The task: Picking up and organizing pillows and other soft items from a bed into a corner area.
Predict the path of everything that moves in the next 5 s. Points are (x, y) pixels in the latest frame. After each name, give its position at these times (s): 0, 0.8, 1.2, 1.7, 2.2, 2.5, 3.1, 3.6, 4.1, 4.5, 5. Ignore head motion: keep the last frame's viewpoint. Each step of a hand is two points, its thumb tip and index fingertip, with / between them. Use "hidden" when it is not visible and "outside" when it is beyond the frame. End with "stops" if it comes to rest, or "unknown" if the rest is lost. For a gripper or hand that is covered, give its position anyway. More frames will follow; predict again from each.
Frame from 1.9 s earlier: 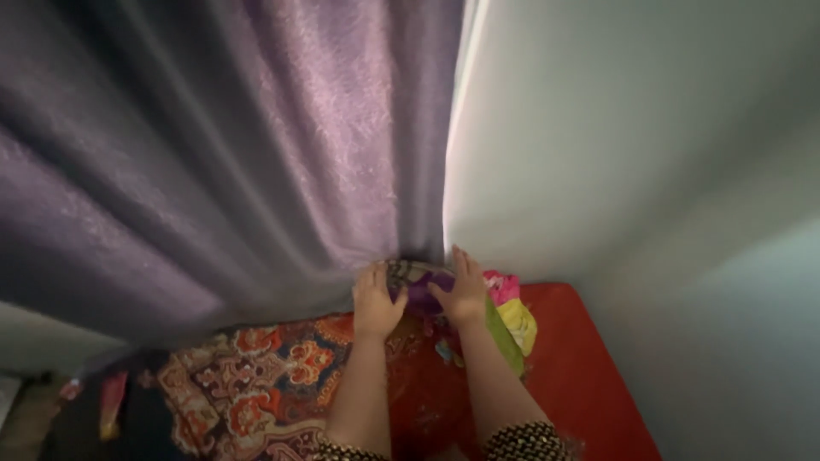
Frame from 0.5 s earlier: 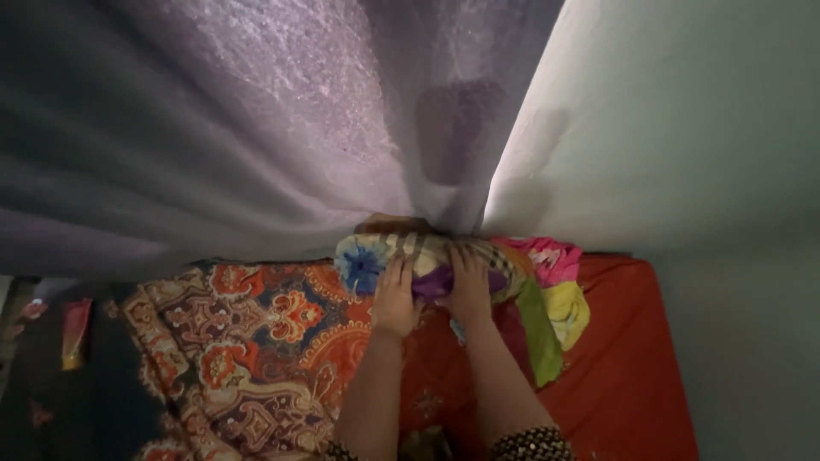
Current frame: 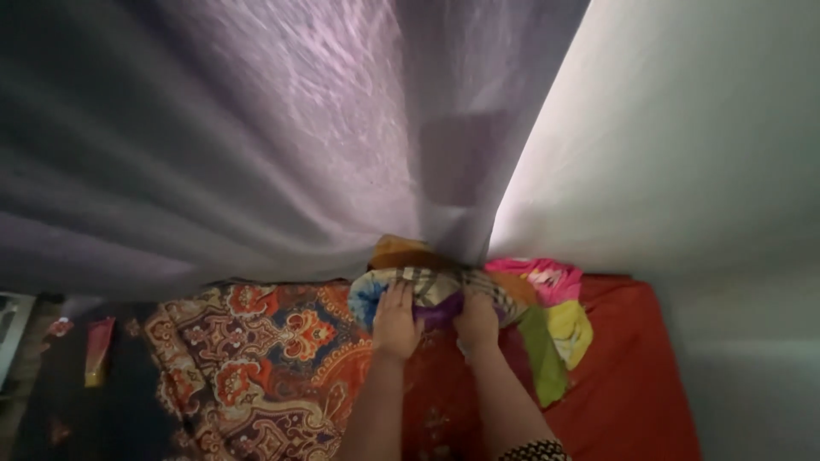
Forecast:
purple multicolored bolster pillow: (451, 311) (438, 326) (395, 362) (418, 418) outside outside outside outside outside outside outside
left hand: (422, 318)/(410, 283) (399, 281)/(342, 227) (274, 250)/(261, 210) (324, 310)/(322, 290) (259, 416)/(263, 398) outside/(220, 451) outside outside outside outside outside
right hand: (463, 311)/(465, 288) (486, 288)/(507, 269) (530, 344)/(522, 300) (500, 358)/(516, 332) (465, 423)/(483, 395) (426, 457)/(448, 424) outside outside outside outside outside

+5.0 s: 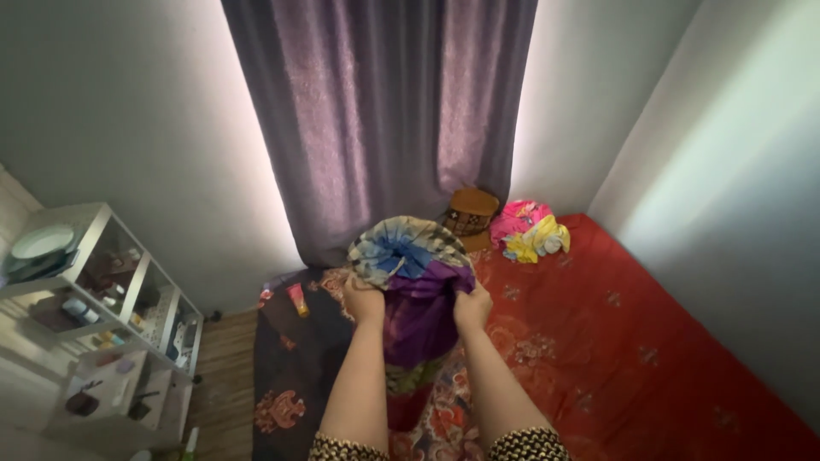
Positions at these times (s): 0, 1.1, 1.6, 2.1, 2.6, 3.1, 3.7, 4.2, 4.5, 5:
purple multicolored bolster pillow: (415, 318) (424, 356) (422, 379) (414, 444) outside outside outside outside outside outside
left hand: (365, 277)/(360, 270) (372, 308)/(372, 303) (369, 323)/(373, 321) (362, 350)/(370, 347) (412, 368)/(420, 362) (496, 389)/(503, 389) outside outside outside outside
right hand: (458, 280)/(464, 274) (474, 310)/(478, 302) (480, 342)/(485, 330) (490, 403)/(498, 387) (548, 458)/(558, 442) outside outside outside outside unknown

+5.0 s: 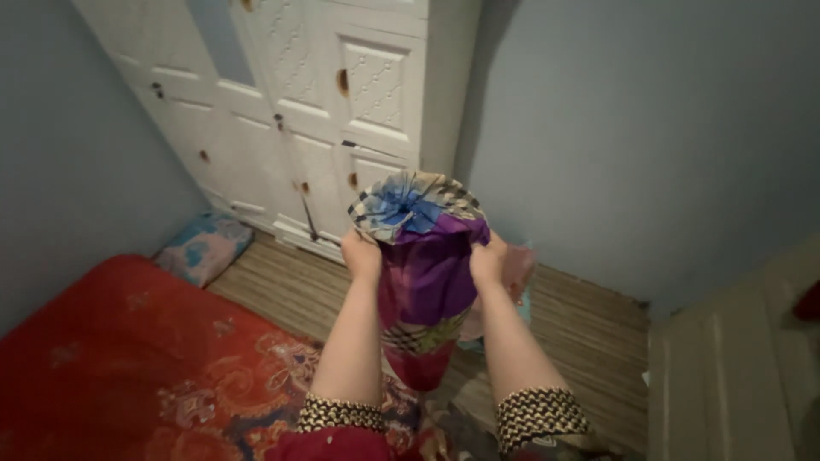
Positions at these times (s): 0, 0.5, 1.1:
purple multicolored bolster pillow: (422, 278) (464, 248) (487, 230)
left hand: (365, 229)/(367, 227) (419, 184)/(419, 185) (456, 192)/(452, 190)
right hand: (473, 237)/(476, 222) (514, 197)/(520, 192) (524, 204)/(526, 203)

